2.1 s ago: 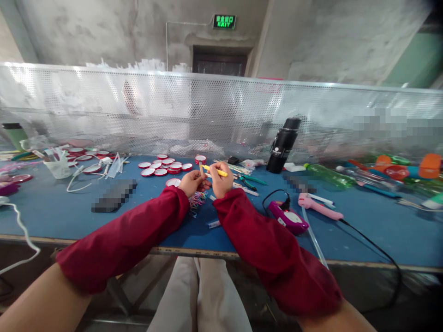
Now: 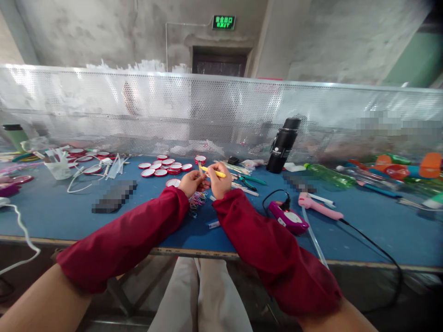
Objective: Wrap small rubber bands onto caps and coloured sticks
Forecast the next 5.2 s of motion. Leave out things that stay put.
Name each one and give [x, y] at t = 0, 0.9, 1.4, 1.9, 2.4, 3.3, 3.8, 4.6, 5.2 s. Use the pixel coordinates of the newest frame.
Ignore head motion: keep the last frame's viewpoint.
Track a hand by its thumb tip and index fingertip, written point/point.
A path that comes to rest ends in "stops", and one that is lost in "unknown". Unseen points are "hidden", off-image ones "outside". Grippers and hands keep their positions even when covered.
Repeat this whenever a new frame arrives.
yellow marker pen: [215, 172] [217, 172] [215, 172] [214, 170] [216, 170] [225, 167] [216, 190] [218, 173] [222, 171]
small wooden craft stick: [201, 170] [200, 169] [200, 169] [202, 168] [204, 168] [198, 169] [192, 168] [201, 174] [188, 167]
left hand: [209, 175]/[205, 177] [209, 175]/[205, 177] [208, 175]/[206, 177] [208, 177]/[208, 179] [205, 179]/[203, 179] [202, 176]/[199, 177] [197, 175]/[196, 172] [207, 174]/[199, 185] [199, 165]/[192, 174]
right hand: [211, 167]/[210, 171] [212, 167]/[211, 170] [211, 166]/[211, 170] [203, 171]/[207, 167] [204, 172]/[210, 167] [215, 172]/[216, 165] [214, 198]/[210, 192] [204, 178]/[211, 171] [222, 164]/[213, 164]

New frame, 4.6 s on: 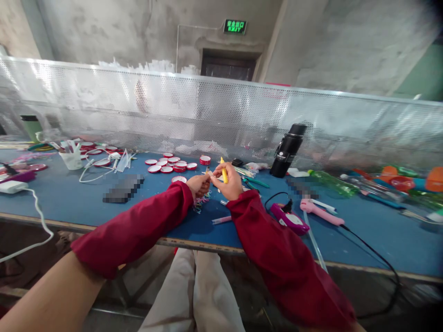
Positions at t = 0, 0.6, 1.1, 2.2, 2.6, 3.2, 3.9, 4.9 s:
yellow marker pen: [224, 172] [229, 170] [227, 173] [220, 174] [232, 171] [230, 198] [234, 198] [234, 198]
pink marker pen: [222, 219] [222, 219] [222, 219] [222, 219] [222, 219] [222, 219] [227, 219] [257, 198]
small wooden craft stick: [207, 172] [195, 165] [197, 164] [195, 164] [195, 165] [200, 167] [201, 167] [206, 173]
left hand: [213, 173]/[204, 183] [205, 164]/[198, 172] [208, 167]/[199, 174] [207, 164]/[200, 172] [205, 164]/[201, 171] [210, 174]/[208, 174] [212, 179]/[209, 175] [218, 182]/[216, 183]
right hand: [211, 176]/[217, 170] [229, 164]/[219, 163] [224, 169]/[225, 172] [214, 172]/[216, 172] [227, 170]/[226, 169] [236, 198]/[231, 196] [230, 220]/[221, 215] [252, 195]/[249, 193]

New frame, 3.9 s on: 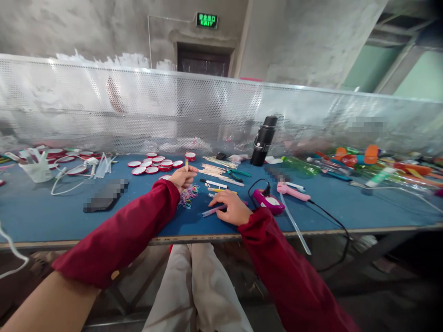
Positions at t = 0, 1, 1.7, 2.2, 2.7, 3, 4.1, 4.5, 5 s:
pink marker pen: [215, 210] [238, 187] [218, 171] [215, 169] [240, 159] [218, 163] [214, 158] [209, 170] [207, 171]
small wooden craft stick: [187, 164] [192, 170] [194, 170] [198, 171] [195, 166] [193, 165] [191, 162] [190, 167] [192, 167]
left hand: [198, 174]/[195, 171] [204, 177]/[202, 178] [205, 175]/[205, 178] [205, 175]/[201, 182] [201, 170]/[197, 178] [201, 168]/[199, 177] [196, 165]/[201, 171] [197, 169]/[198, 175] [201, 170]/[197, 176]
right hand: [219, 211]/[210, 207] [236, 185]/[233, 184] [218, 169]/[223, 166] [211, 162]/[209, 167] [236, 153]/[230, 159] [202, 170]/[207, 163] [214, 154]/[206, 154] [206, 166]/[205, 166] [202, 166]/[203, 171]

